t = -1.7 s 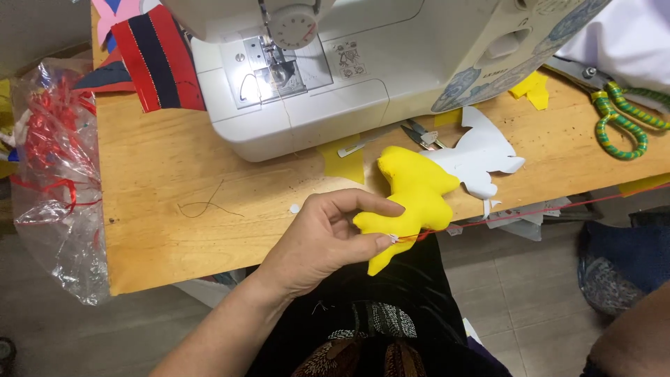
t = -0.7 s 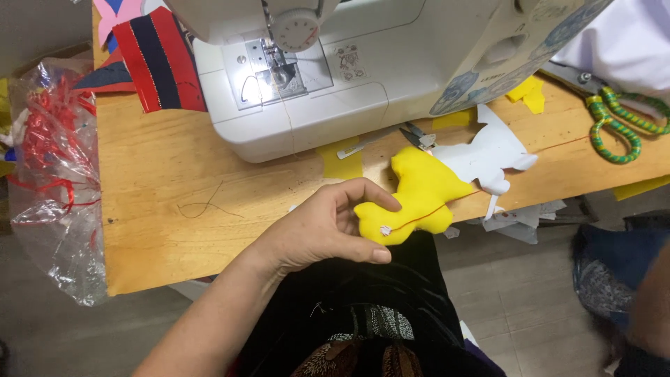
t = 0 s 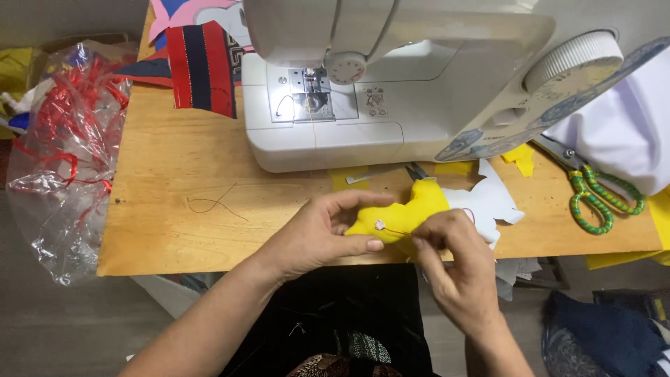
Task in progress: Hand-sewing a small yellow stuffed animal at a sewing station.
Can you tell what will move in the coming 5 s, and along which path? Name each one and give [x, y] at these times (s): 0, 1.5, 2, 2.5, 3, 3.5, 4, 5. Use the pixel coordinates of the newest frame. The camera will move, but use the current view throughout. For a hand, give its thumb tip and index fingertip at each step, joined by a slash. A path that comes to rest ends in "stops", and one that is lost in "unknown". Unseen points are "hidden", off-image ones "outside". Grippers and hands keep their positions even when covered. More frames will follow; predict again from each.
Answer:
yellow stuffed animal: [406, 216] [415, 203] [419, 202] [420, 201] [408, 202] [411, 200] [418, 202] [423, 201]
needle with red thread: [408, 234] [397, 243] [396, 245] [398, 245] [386, 238] [381, 239] [389, 242] [393, 241]
left hand: [383, 249]/[396, 202] [390, 245]/[390, 212] [389, 247]/[385, 218] [394, 252]/[389, 224] [284, 231]/[280, 228] [301, 221]/[294, 224] [379, 217]/[376, 218] [386, 224]/[378, 223]
right hand: [418, 238]/[420, 239] [401, 249]/[402, 247] [399, 257]/[400, 250] [399, 250]/[401, 248] [392, 245]/[394, 242] [389, 245]/[389, 244] [395, 246]/[394, 246] [400, 246]/[396, 243]

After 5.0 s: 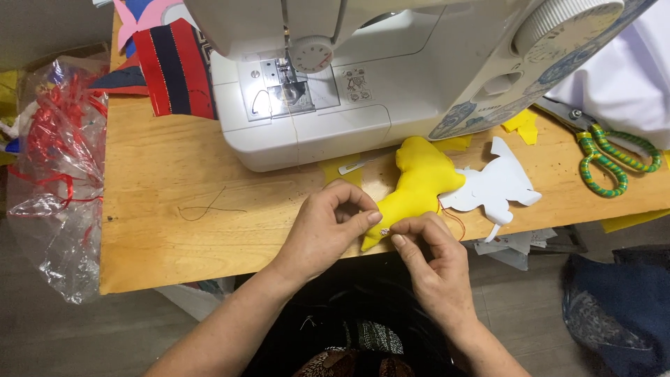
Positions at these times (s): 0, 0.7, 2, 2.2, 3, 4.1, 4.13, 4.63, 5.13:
needle with red thread: [388, 232] [388, 231] [386, 232] [387, 231] [390, 232] [388, 232] [389, 231] [385, 226] [406, 223]
left hand: [380, 216]/[372, 216] [379, 219]/[378, 214] [382, 214]/[371, 205] [383, 214]/[371, 207] [384, 215]/[383, 210] [387, 222]/[389, 211] [387, 223]/[389, 212] [387, 228]/[391, 220] [391, 233]/[392, 223]
right hand: [397, 237]/[392, 234] [397, 235]/[393, 234] [396, 236]/[390, 235] [397, 237]/[391, 234] [399, 239]/[392, 235] [393, 241]/[393, 231] [393, 240]/[391, 230] [389, 235]/[394, 234] [424, 224]/[423, 224]

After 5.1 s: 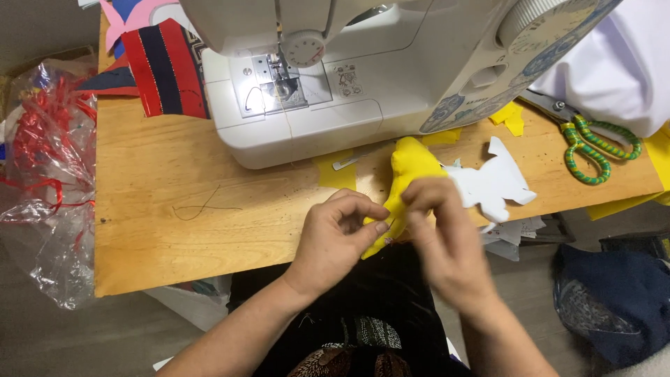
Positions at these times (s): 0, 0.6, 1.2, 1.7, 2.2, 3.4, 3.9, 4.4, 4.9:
yellow stuffed animal: [404, 183] [406, 206] [416, 222] [413, 225] [405, 225] [409, 222] [410, 217] [407, 209] [418, 202]
needle with red thread: [400, 213] [509, 178] [468, 187] [442, 192] [434, 196] [434, 192] [453, 242] [466, 279] [400, 233]
small white round piece: hidden [376, 226] [380, 230] [375, 223] [374, 220] [374, 212] [372, 211] [371, 207] [381, 219]
left hand: [386, 225]/[386, 215] [376, 225]/[376, 214] [377, 230]/[381, 217] [377, 223]/[384, 206] [369, 258]/[376, 203] [375, 228]/[370, 210] [376, 228]/[373, 210] [378, 232]/[372, 203] [382, 243]/[378, 213]
right hand: [418, 213]/[416, 213] [656, 84]/[621, 127] unknown

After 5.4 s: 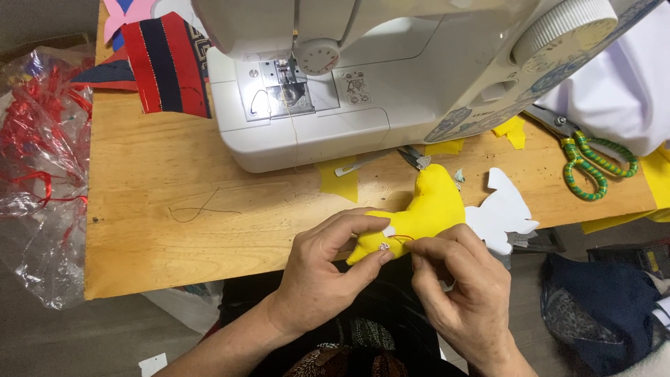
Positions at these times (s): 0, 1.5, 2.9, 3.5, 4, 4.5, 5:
needle with red thread: [404, 243] [408, 243] [415, 241] [434, 250] [430, 257] [422, 255] [420, 253]
small white round piece: [388, 230] [396, 233] [390, 241] [404, 247] stops
left hand: [388, 254]/[385, 225] [396, 255]/[391, 227] [387, 238]/[382, 223] [401, 246]/[387, 226] [408, 250]/[394, 229] stops
right hand: [421, 253]/[411, 250] [423, 254]/[415, 257] [425, 251]/[420, 251] [447, 263]/[440, 267] [446, 266]/[437, 269] [439, 265]/[433, 270] [433, 263]/[429, 263]

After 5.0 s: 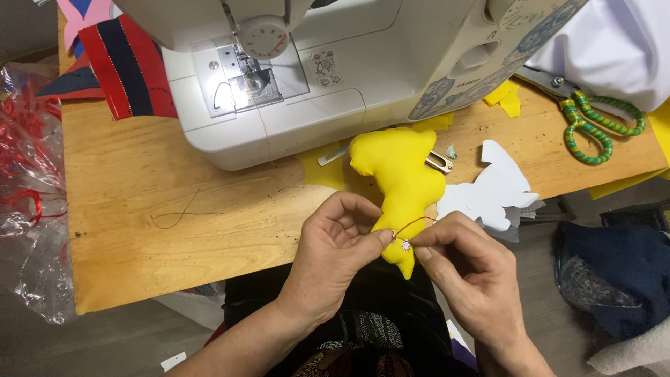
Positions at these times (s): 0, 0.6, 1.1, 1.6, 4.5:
yellow stuffed animal: [404, 194] [405, 196] [399, 189] [397, 180] [398, 197]
needle with red thread: [406, 240] [409, 241] [407, 239] [407, 227] [426, 229]
small white round piece: [393, 236] [398, 240] [397, 239] hidden [376, 228]
left hand: [391, 234]/[377, 215] [395, 238]/[382, 217] [395, 236]/[383, 216] [389, 239]/[390, 227] [372, 228]/[377, 217]
right hand: [420, 249]/[416, 249] [422, 251]/[417, 249] [413, 250]/[421, 245] [408, 251]/[401, 239] [458, 228]/[460, 223]

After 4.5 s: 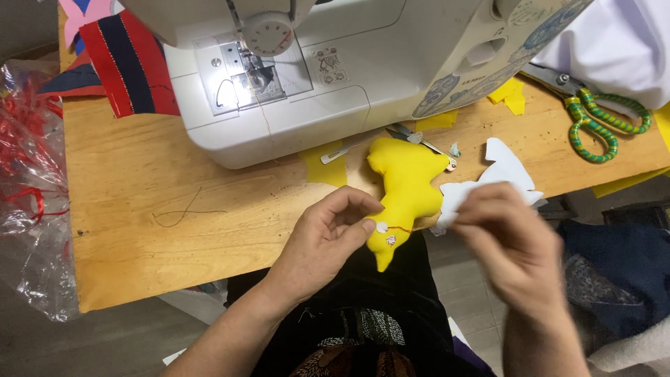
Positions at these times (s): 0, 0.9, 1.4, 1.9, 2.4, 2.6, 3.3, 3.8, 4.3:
needle with red thread: [431, 227] [402, 226] [400, 228] [401, 230] stops
small white round piece: [381, 226] [386, 229] [388, 231] [388, 232] stops
left hand: [376, 226]/[382, 216] [389, 237]/[386, 218] [386, 228]/[386, 217] stops
right hand: [464, 227]/[466, 222] [415, 226]/[408, 226] [411, 228]/[406, 226] [412, 230]/[407, 227] [413, 229]/[408, 226] [413, 229]/[408, 228] stops

